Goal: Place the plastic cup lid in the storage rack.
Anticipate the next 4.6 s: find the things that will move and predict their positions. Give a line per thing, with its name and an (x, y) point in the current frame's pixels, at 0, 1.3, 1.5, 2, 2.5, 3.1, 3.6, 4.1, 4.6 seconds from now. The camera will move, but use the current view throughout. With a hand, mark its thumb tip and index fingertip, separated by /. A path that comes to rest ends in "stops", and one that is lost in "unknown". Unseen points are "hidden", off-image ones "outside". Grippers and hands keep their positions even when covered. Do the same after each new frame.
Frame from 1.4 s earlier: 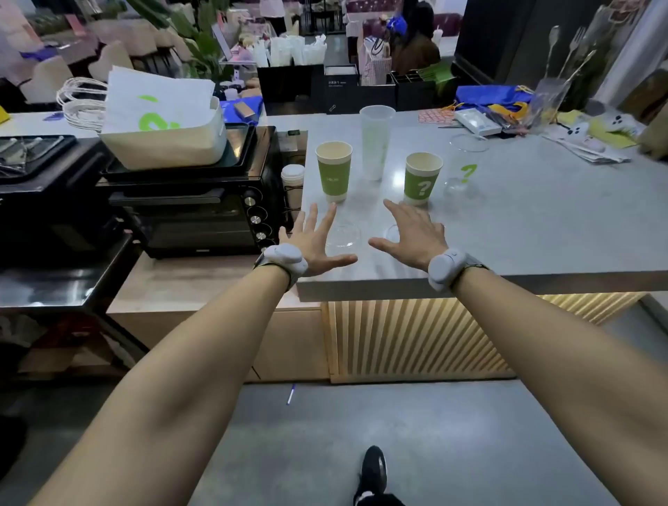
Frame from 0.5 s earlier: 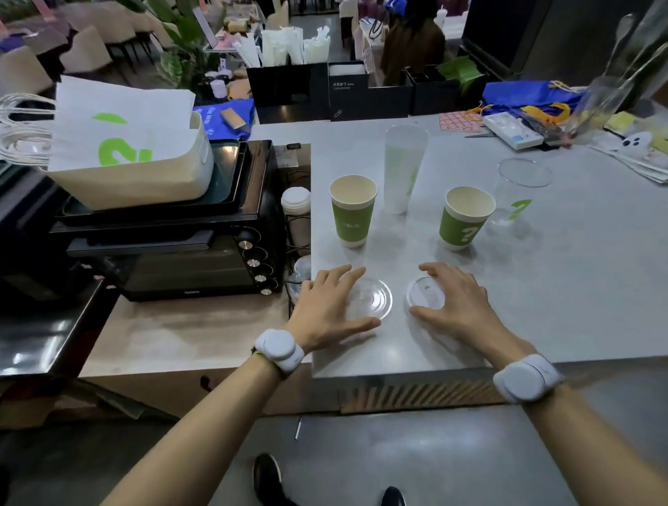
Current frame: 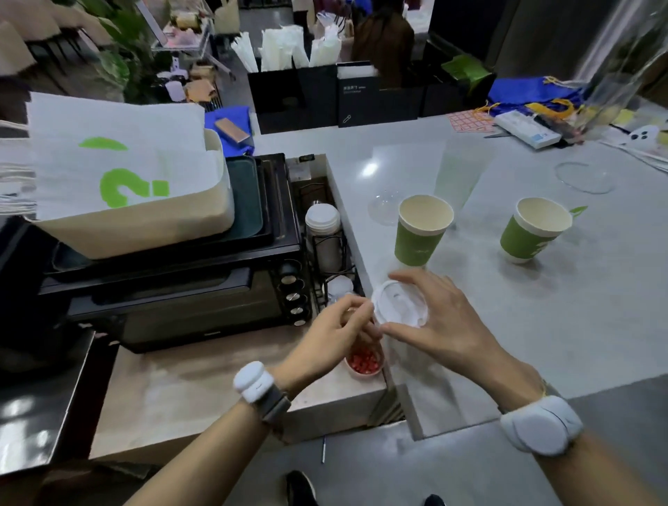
white cup lid: (400, 305) (316, 204) (312, 202) (315, 217) (314, 216) (322, 215) stops
clear dome lid: (385, 209) (385, 209) (385, 209) (385, 209) (385, 209) (385, 209) (385, 209) (389, 205) (354, 185)
left hand: (369, 306)/(374, 312) (289, 247)/(308, 261) (289, 249)/(308, 265) (291, 253)/(312, 270) (290, 247)/(314, 266) (310, 211)/(332, 226) (345, 195)/(358, 199) (332, 196)/(344, 198) (338, 199)/(344, 206)
right hand: (380, 325)/(389, 277) (303, 215)/(317, 185) (303, 212)/(314, 186) (314, 221)/(320, 207) (311, 220)/(315, 207) (308, 179)/(301, 171) (352, 178)/(355, 169) (377, 217)/(378, 201) (342, 192)/(340, 178)

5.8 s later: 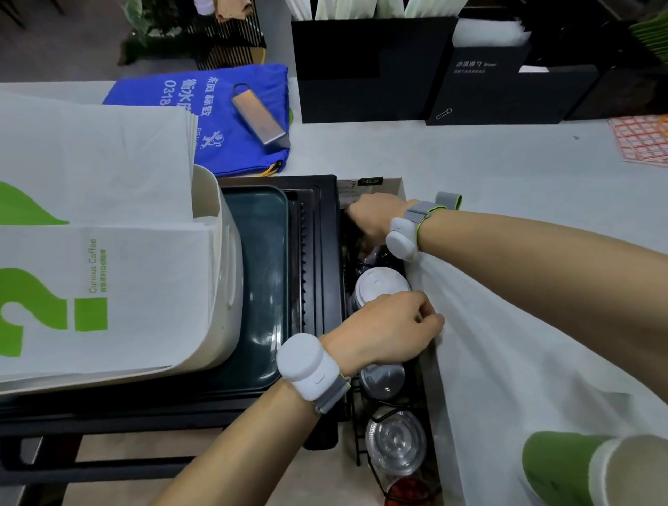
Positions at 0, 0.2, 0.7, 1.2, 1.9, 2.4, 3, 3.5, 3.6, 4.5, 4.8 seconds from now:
clear flat plastic lid: outside outside outside outside outside outside outside outside outside (357, 463) (370, 451)
left hand: (441, 314)/(429, 325) (440, 317)/(429, 328) (439, 320)/(427, 332) (444, 326)/(429, 338) (423, 482)/(409, 477) outside outside outside outside outside/(341, 451) (350, 495)/(353, 477)
right hand: (368, 252)/(369, 229) (372, 244)/(366, 228) (370, 238)/(366, 239) (374, 228)/(371, 226) (388, 285)/(378, 282) (443, 457)/(418, 438) outside outside outside (379, 488)/(367, 447) (383, 465)/(367, 440)

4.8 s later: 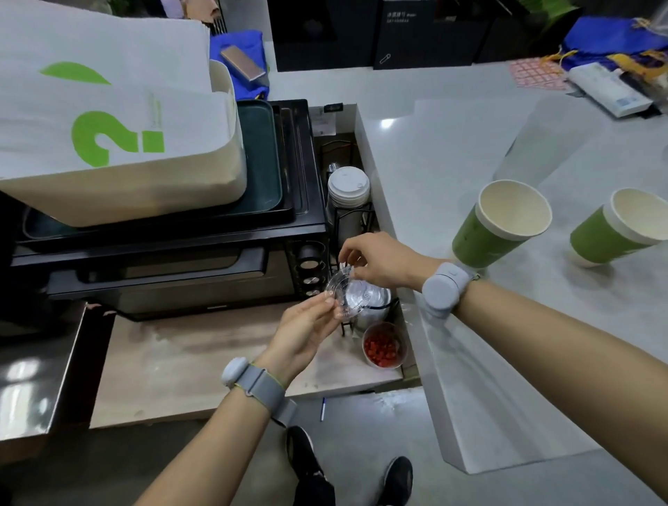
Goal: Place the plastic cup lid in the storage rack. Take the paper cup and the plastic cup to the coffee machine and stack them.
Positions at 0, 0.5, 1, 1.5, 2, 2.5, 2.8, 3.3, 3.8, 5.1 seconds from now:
clear flat plastic lid: (348, 292) (369, 292) (369, 292) (369, 292) (369, 292) (369, 292) (369, 292) (369, 292) (369, 292) hidden
green paper cup: (501, 223) (501, 223) (501, 223) (501, 223) (501, 223) (501, 223) (490, 220) (473, 212) (470, 205) hidden
tall frosted plastic cup: (543, 142) (543, 142) (543, 142) (543, 142) (543, 142) (543, 142) (543, 142) (543, 142) (561, 169) hidden
left hand: (334, 305)/(336, 298) (346, 298)/(346, 296) (353, 293)/(343, 295) (357, 287)/(341, 301) (376, 260)/(358, 282) (518, 258)/(470, 205) (523, 257)/(471, 199) (494, 241)/(467, 200) (500, 245)/(467, 190) unknown
right hand: (354, 271)/(342, 261) (371, 248)/(354, 249) (375, 252)/(356, 254) (375, 262)/(357, 262) (417, 281)/(403, 275) (521, 275)/(513, 270) (571, 225)/(597, 206) (527, 158)/(610, 104) (524, 193)/(597, 158) unknown

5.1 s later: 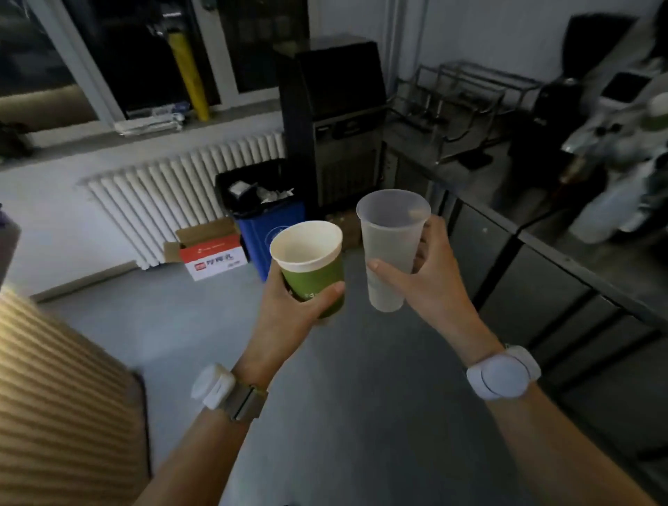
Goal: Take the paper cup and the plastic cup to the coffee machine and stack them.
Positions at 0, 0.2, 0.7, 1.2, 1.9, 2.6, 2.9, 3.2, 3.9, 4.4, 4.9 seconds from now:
green paper cup: (311, 267) (381, 236) (478, 154) (527, 133) (609, 96) (618, 93) (619, 85) (626, 78) (628, 81) (635, 78) (641, 80)
tall frosted plastic cup: (391, 248) (456, 228) (534, 164) (581, 150) (666, 114) (664, 98) (663, 100) (659, 100) outside outside outside
left hand: (351, 282)/(315, 240) (412, 250)/(383, 211) (493, 168)/(480, 136) (542, 141)/(531, 115) (618, 103)/(604, 88) (622, 78)/(622, 102) (616, 76)/(627, 94) (616, 75)/(635, 93) (619, 78)/(639, 94) (621, 75)/(643, 87) (631, 73)/(642, 75)
right hand: (378, 258)/(414, 214) (439, 234)/(479, 198) (516, 162)/(562, 139) (566, 142)/(613, 132) (650, 110)/outside (647, 92)/outside (645, 98)/outside (643, 98)/outside (658, 95)/outside (656, 87)/outside (653, 81)/outside

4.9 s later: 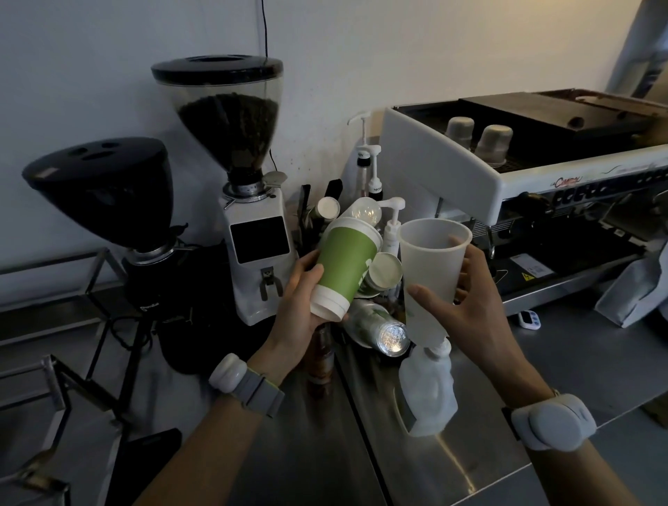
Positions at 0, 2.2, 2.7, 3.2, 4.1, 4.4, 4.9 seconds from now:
green paper cup: (344, 267) hidden (326, 182) (332, 186) (332, 186) (334, 184) (338, 181)
tall frosted plastic cup: (431, 280) hidden (405, 211) (393, 193) (395, 178) stops

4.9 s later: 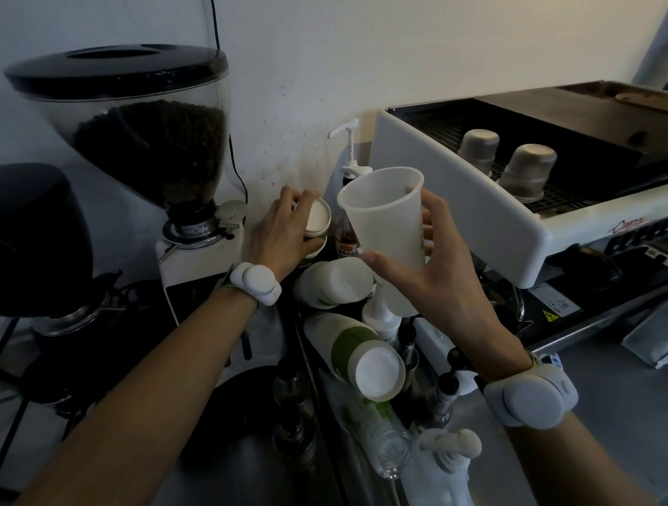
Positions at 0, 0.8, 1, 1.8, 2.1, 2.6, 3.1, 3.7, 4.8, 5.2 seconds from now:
green paper cup: (314, 222) (308, 230) (309, 235) (312, 241) (306, 238) stops
tall frosted plastic cup: (388, 236) (394, 234) (393, 235) (392, 232) (400, 237) (398, 274) (383, 255) (362, 266) (341, 286) (319, 347)
left hand: (319, 243)/(313, 201) (309, 249)/(307, 210) (313, 254)/(308, 219) (310, 242)/(309, 221) (321, 228)/(311, 175) (351, 255)/(384, 192) (357, 282)/(320, 203) (369, 305)/(338, 249) (351, 318)/(326, 247) (501, 387)/(495, 351)
right hand: (367, 255)/(407, 189) (372, 255)/(415, 190) (372, 255)/(413, 191) (373, 251)/(408, 189) (382, 256)/(422, 182) (366, 262)/(400, 187) (403, 256)/(413, 204) (360, 292)/(383, 229) (371, 312)/(371, 248) (490, 398)/(489, 341)

